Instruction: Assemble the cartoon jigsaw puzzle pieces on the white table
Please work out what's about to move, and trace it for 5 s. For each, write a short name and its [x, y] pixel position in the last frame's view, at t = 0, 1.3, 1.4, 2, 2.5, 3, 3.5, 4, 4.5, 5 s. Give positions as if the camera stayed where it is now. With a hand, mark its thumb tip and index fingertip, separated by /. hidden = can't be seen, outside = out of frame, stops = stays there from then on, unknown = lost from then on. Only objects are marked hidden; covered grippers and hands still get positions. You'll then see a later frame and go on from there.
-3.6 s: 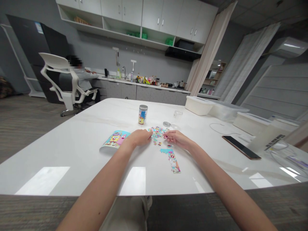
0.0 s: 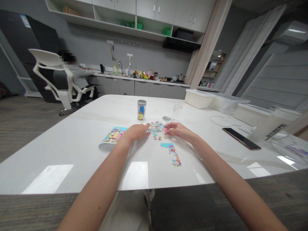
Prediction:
right hand: [166, 132]/[166, 128] [168, 131]/[166, 130] [167, 132]/[164, 130] [161, 132]/[158, 130] [159, 134]/[155, 131] [162, 134]/[158, 134] [163, 131]/[160, 132] [165, 131]/[161, 130] [162, 133]/[161, 135] [165, 130]/[163, 134]

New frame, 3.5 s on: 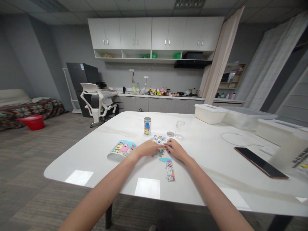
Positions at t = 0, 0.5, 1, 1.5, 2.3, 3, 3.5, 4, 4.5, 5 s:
left hand: [158, 150]/[163, 148] [160, 148]/[159, 150] [159, 146]/[159, 148] [153, 143]/[151, 146] [150, 146]/[152, 146] [148, 145]/[149, 146] [145, 146]/[146, 146] [150, 146]/[151, 146] stops
right hand: [166, 145]/[163, 146] [167, 146]/[164, 144] [164, 148]/[162, 150] [167, 145]/[165, 149] [166, 148]/[164, 147] [167, 149]/[163, 148] [174, 145]/[169, 143] [180, 146]/[175, 145] [172, 146]/[169, 146] [182, 145]/[179, 144]

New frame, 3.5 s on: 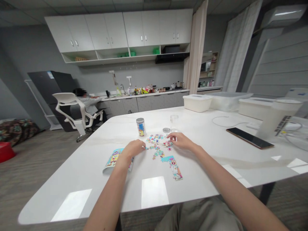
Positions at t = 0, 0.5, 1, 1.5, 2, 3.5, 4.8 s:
left hand: [143, 149]/[144, 149] [148, 147]/[149, 147] [149, 147]/[150, 146] [148, 147]/[149, 146] [148, 145]/[150, 143] [157, 147]/[150, 140] [156, 147]/[155, 142]
right hand: [173, 141]/[167, 139] [178, 140]/[173, 140] [170, 142]/[168, 143] [180, 138]/[177, 138] [179, 139]/[176, 139] [160, 145]/[157, 138] [159, 143]/[157, 137]

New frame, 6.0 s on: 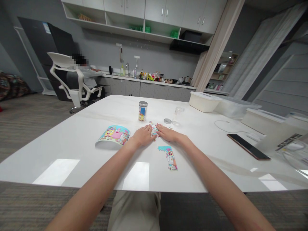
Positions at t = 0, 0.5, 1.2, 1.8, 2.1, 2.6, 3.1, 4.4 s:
left hand: [155, 136]/[153, 129] [155, 135]/[153, 129] [154, 137]/[156, 132] [156, 137]/[155, 130] [154, 135]/[153, 132] [154, 135]/[153, 133] [150, 131]/[152, 129] [145, 128]/[149, 126]
right hand: [154, 132]/[154, 126] [154, 132]/[154, 126] [154, 133]/[152, 127] [155, 133]/[153, 126] [157, 134]/[155, 127] [159, 133]/[156, 128] [167, 130]/[158, 126] [160, 131]/[156, 130]

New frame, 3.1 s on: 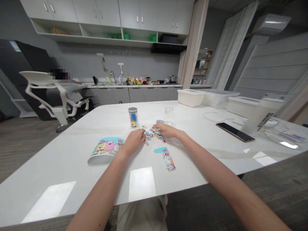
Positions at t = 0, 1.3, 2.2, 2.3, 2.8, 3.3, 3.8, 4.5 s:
right hand: [161, 131]/[152, 129] [154, 133]/[150, 133] [153, 135]/[151, 133] [153, 135]/[151, 132] [150, 130]/[149, 129] [153, 132]/[151, 129] stops

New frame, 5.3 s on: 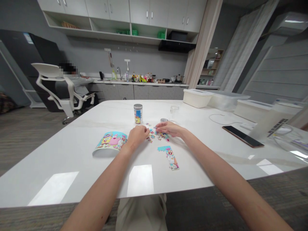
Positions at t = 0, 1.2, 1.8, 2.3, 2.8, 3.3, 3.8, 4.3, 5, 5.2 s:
left hand: [148, 130]/[146, 134] [148, 130]/[147, 135] [148, 131]/[147, 135] [148, 131]/[147, 135] [148, 131]/[147, 135] [148, 131]/[147, 135] [148, 131]/[147, 135] [154, 135]/[154, 134] [156, 137]/[156, 135] [155, 137]/[156, 135]
right hand: [157, 131]/[157, 128] [157, 132]/[158, 132] [158, 134]/[158, 133] [158, 133]/[157, 132] [157, 133]/[157, 131] [160, 136]/[157, 131] [157, 134]/[156, 131] stops

